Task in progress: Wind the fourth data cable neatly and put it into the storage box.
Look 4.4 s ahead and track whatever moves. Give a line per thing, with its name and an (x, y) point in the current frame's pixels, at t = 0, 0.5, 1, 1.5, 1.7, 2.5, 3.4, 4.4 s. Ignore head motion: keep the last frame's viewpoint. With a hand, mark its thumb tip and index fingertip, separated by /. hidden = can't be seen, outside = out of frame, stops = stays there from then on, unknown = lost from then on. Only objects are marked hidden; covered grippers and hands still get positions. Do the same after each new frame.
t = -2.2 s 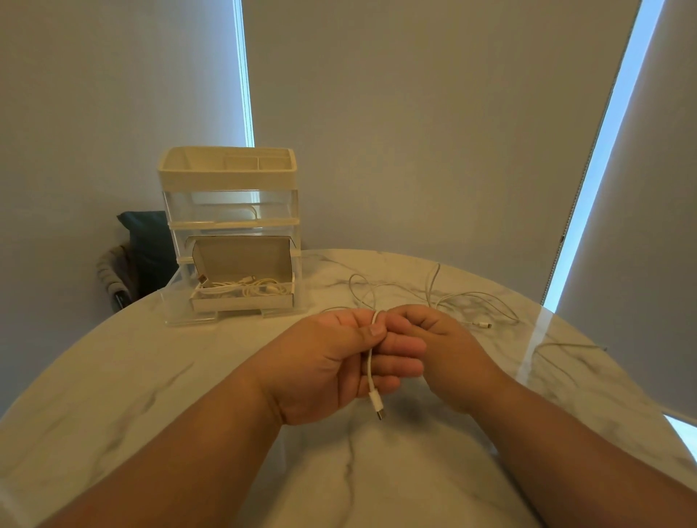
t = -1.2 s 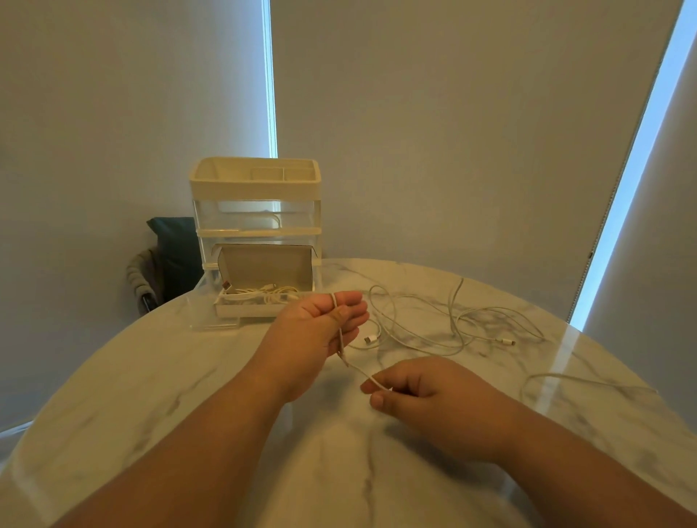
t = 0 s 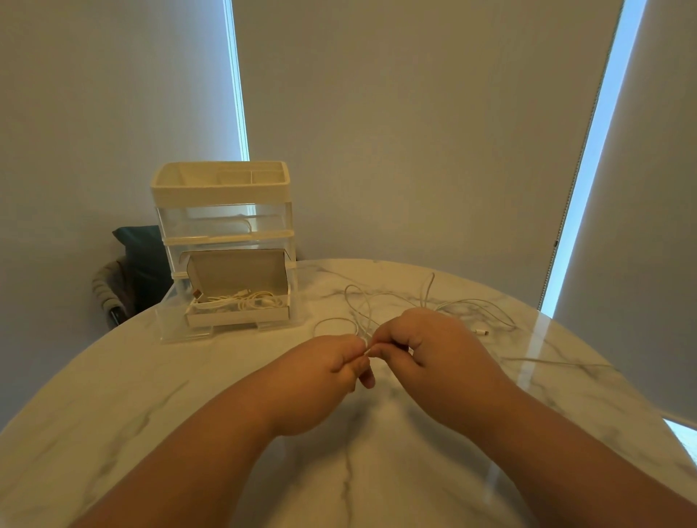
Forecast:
white data cable: (367, 352) (363, 361) (369, 355) (368, 359) (369, 351) (349, 343) (335, 338) (360, 354)
left hand: (366, 357)/(374, 380) (362, 367)/(379, 382) (365, 362)/(364, 391) (362, 368)/(378, 387) (366, 360)/(379, 386) (354, 328)/(367, 300) (342, 334)/(364, 319) (363, 371)/(370, 385)
right hand: (372, 339)/(365, 353) (375, 348)/(370, 362) (378, 345)/(365, 352) (374, 348)/(364, 351) (375, 340)/(366, 339) (346, 388)/(331, 402) (363, 355)/(368, 370) (366, 351)/(366, 365)

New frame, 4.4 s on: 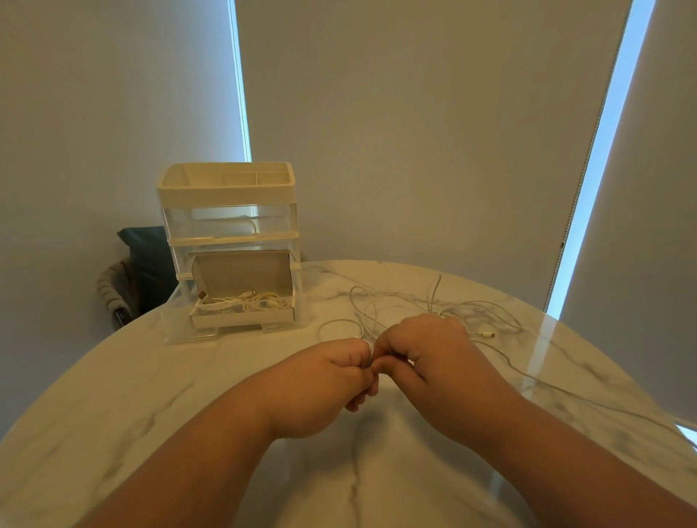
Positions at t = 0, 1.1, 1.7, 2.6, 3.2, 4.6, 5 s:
white data cable: (368, 356) (379, 360) (369, 342) (372, 336) (325, 323) (317, 328) (343, 329)
left hand: (370, 373)/(378, 388) (385, 371)/(398, 393) (379, 350)/(401, 367) (386, 344)/(406, 352) (323, 291)/(344, 279) (324, 317)/(337, 304) (349, 332)/(368, 327)
right hand: (374, 354)/(374, 368) (387, 351)/(377, 359) (381, 340)/(364, 349) (386, 341)/(372, 367) (344, 388)/(315, 365) (364, 358)/(368, 377) (369, 355)/(368, 366)

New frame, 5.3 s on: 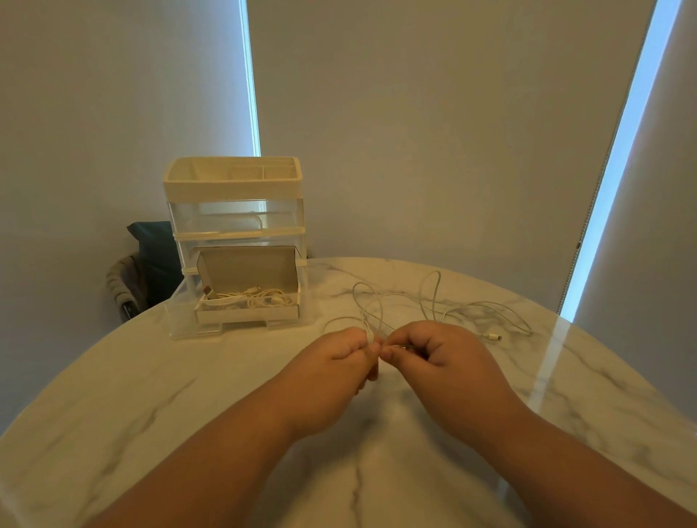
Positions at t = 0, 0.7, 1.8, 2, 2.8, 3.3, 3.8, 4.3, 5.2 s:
white data cable: (372, 344) (372, 368) (383, 350) (383, 349) (313, 329) (320, 323) (330, 324) (325, 312) (379, 344)
left hand: (379, 341)/(380, 373) (374, 387)/(390, 392) (387, 360)/(395, 395) (388, 354)/(396, 392) (299, 285)/(321, 270) (318, 297)/(330, 283) (334, 311)/(348, 297) (335, 314)/(349, 301) (365, 354)/(377, 366)
right hand: (383, 348)/(377, 362) (387, 356)/(377, 365) (400, 340)/(394, 348) (402, 339)/(392, 349) (355, 389)/(339, 392) (349, 381)/(327, 362) (357, 369)/(349, 385) (354, 378)/(340, 391) (384, 353)/(369, 368)

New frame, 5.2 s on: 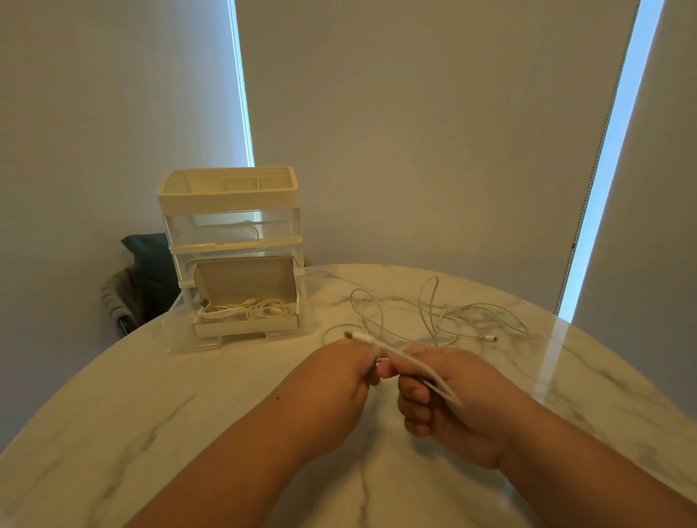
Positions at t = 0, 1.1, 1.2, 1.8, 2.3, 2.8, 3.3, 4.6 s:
white data cable: (381, 354) (393, 383) (399, 385) (397, 379) (394, 381) (386, 385) (353, 346) (308, 338)
left hand: (368, 364)/(380, 376) (382, 406)/(405, 418) (400, 399)/(415, 413) (402, 396)/(429, 409) (415, 389)/(447, 396) (409, 359)/(427, 374) (353, 313)/(379, 304) (301, 311)/(315, 302)
right hand: (386, 363)/(373, 378) (418, 320)/(378, 328) (427, 334)/(382, 320) (399, 354)/(394, 349) (395, 354)/(392, 359) (390, 365)/(393, 401) (368, 386)/(368, 403) (350, 392)/(340, 406)

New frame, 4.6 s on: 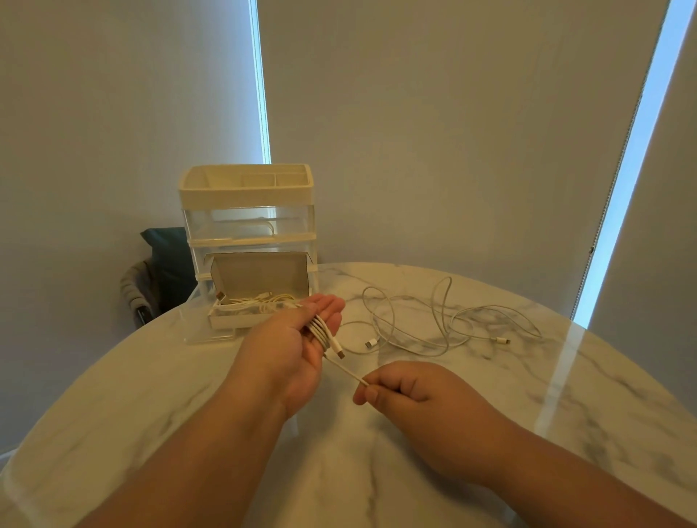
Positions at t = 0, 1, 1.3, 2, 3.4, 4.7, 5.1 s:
white data cable: (321, 332) (380, 330) (387, 344) (402, 397) (390, 397) (374, 389) (364, 359)
left hand: (315, 306)/(329, 298) (393, 340)/(411, 358) (396, 360)/(395, 381) (400, 424)/(436, 420) (420, 402)/(445, 413) (403, 333)/(411, 358) (356, 308)/(386, 324)
right hand: (361, 387)/(351, 400) (399, 350)/(387, 377) (400, 354)/(391, 384) (400, 367)/(392, 370) (407, 354)/(396, 360) (405, 327)/(375, 341) (360, 387)/(391, 382)

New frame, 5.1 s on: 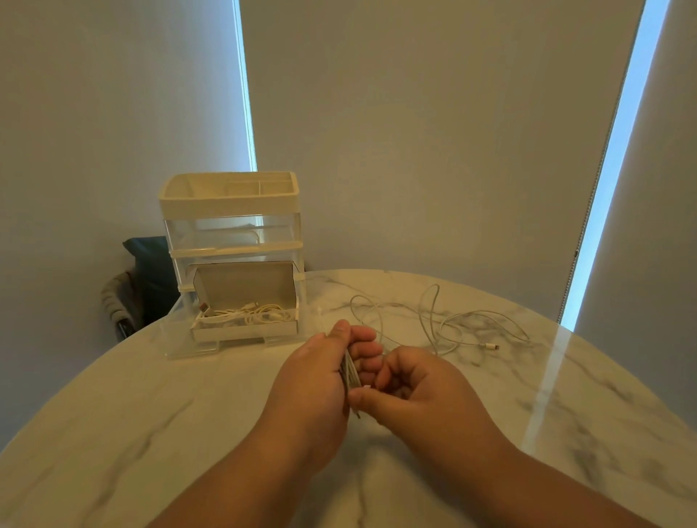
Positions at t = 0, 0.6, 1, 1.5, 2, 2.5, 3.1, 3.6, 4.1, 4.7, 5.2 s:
white data cable: (350, 372) (348, 370) (368, 385) (370, 387) (387, 372) (395, 406) (382, 395) (375, 390) (380, 393) (375, 397) (374, 404)
left hand: (341, 320)/(372, 335) (335, 320)/(366, 327) (378, 333)/(393, 357) (390, 344)/(411, 374) (375, 331)/(385, 373) (397, 368)/(406, 401) (375, 349)/(387, 372) (367, 341)/(377, 369) (378, 344)/(388, 375) (381, 356)/(383, 373) (382, 355)/(389, 379)
right hand: (346, 402)/(378, 396) (361, 387)/(367, 386) (387, 343)/(373, 366) (390, 364)/(387, 378) (395, 349)/(380, 359) (402, 347)/(392, 344) (401, 352)/(398, 355) (385, 382)/(390, 372) (379, 380)/(371, 374) (398, 375)/(396, 378) (378, 374)/(366, 359)

